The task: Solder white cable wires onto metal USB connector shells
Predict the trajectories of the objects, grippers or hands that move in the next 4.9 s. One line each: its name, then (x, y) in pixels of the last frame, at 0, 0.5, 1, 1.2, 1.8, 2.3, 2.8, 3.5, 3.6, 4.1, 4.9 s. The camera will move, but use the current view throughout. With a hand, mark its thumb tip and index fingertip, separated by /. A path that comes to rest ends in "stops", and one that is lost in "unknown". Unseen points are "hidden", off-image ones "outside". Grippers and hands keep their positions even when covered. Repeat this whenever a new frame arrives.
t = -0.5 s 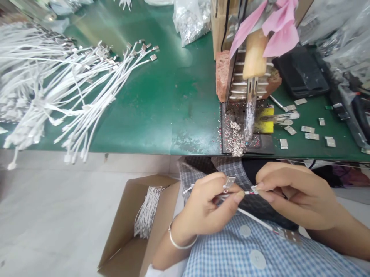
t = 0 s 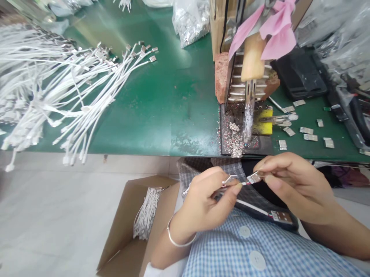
small bunch of white cables with metal USB connectors: (228, 191) (225, 176) (226, 168) (226, 167) (226, 168) (226, 173) (227, 190) (222, 197) (224, 196) stops
left hand: (239, 189)/(239, 195) (237, 172)/(236, 181) (239, 162)/(238, 170) (239, 161)/(238, 169) (238, 162)/(239, 168) (239, 168)/(239, 177) (271, 221)/(247, 195) (244, 191)/(247, 195) (243, 187)/(245, 188) (242, 185)/(242, 189) (242, 183)/(242, 186)
right hand: (264, 177)/(260, 174) (259, 166)/(260, 170) (255, 155)/(257, 157) (255, 154)/(256, 158) (255, 155)/(255, 157) (256, 162)/(257, 164) (277, 193)/(278, 201) (259, 183)/(258, 188) (259, 181)/(259, 184) (254, 179)/(252, 183) (258, 182)/(244, 176)

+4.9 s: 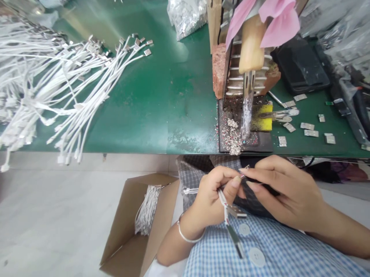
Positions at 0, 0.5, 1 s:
right hand: (256, 180)/(242, 174) (257, 188)/(238, 185) (261, 193)/(239, 178)

